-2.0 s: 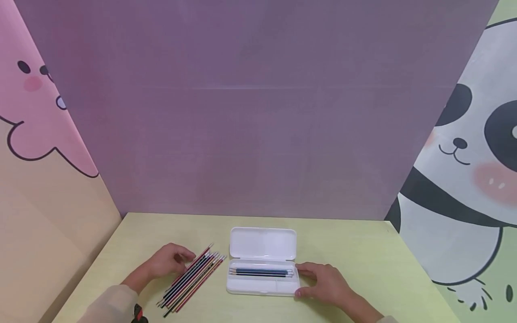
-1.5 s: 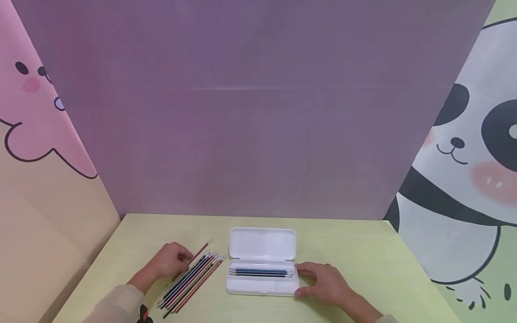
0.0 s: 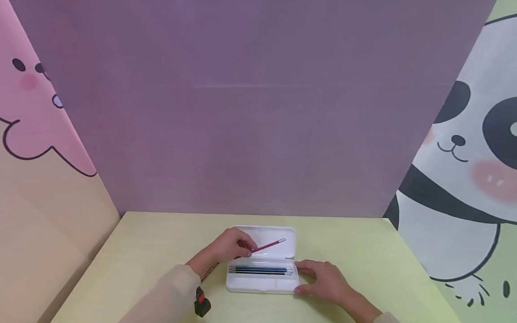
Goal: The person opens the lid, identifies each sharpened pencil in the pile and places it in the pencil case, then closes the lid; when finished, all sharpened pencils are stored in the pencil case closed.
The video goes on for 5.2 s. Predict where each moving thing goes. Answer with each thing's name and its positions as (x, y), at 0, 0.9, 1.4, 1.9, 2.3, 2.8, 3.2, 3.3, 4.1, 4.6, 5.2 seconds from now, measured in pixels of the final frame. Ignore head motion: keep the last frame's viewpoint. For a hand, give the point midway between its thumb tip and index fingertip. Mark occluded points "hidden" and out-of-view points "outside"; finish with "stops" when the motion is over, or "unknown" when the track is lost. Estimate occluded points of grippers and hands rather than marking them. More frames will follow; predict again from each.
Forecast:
red pencil: (256, 250) (261, 268) stops
left hand: (264, 249) (269, 265) (267, 267) (266, 266) (265, 264) (251, 256) (225, 250) (217, 250) (209, 256) stops

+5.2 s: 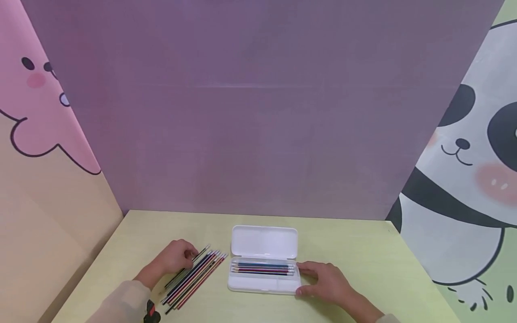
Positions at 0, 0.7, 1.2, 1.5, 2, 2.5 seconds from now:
black pencil with white lettering: (186, 268) (206, 248) (245, 247) (261, 251) (265, 267) (264, 272)
left hand: (207, 256) (225, 242) (261, 244) (276, 248) (278, 263) (277, 266)

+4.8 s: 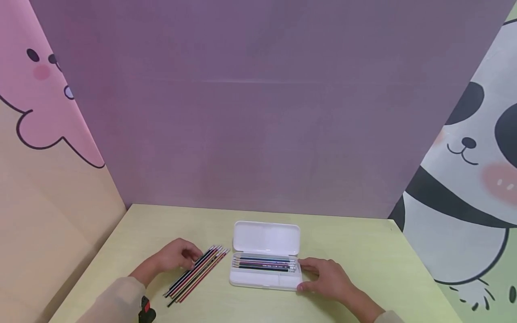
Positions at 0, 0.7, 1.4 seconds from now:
dark striped pencil: (189, 270) (189, 267) (195, 257)

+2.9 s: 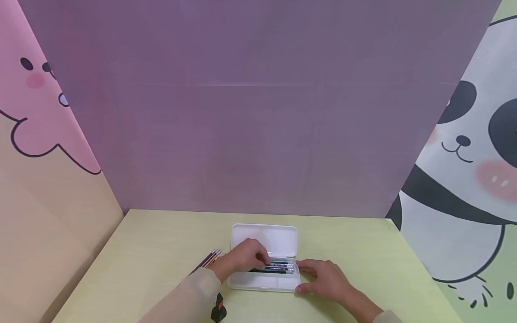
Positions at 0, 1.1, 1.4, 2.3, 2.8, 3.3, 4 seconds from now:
white plastic pencil case: (263, 259) (263, 259) (263, 259) (265, 260) (264, 260) (265, 270) (265, 273)
left hand: (276, 263) (253, 247) (242, 246) (242, 255) (242, 256) (242, 261) (247, 263)
right hand: (304, 273) (305, 270) (307, 261) (305, 261) (305, 261) (307, 266) (306, 271)

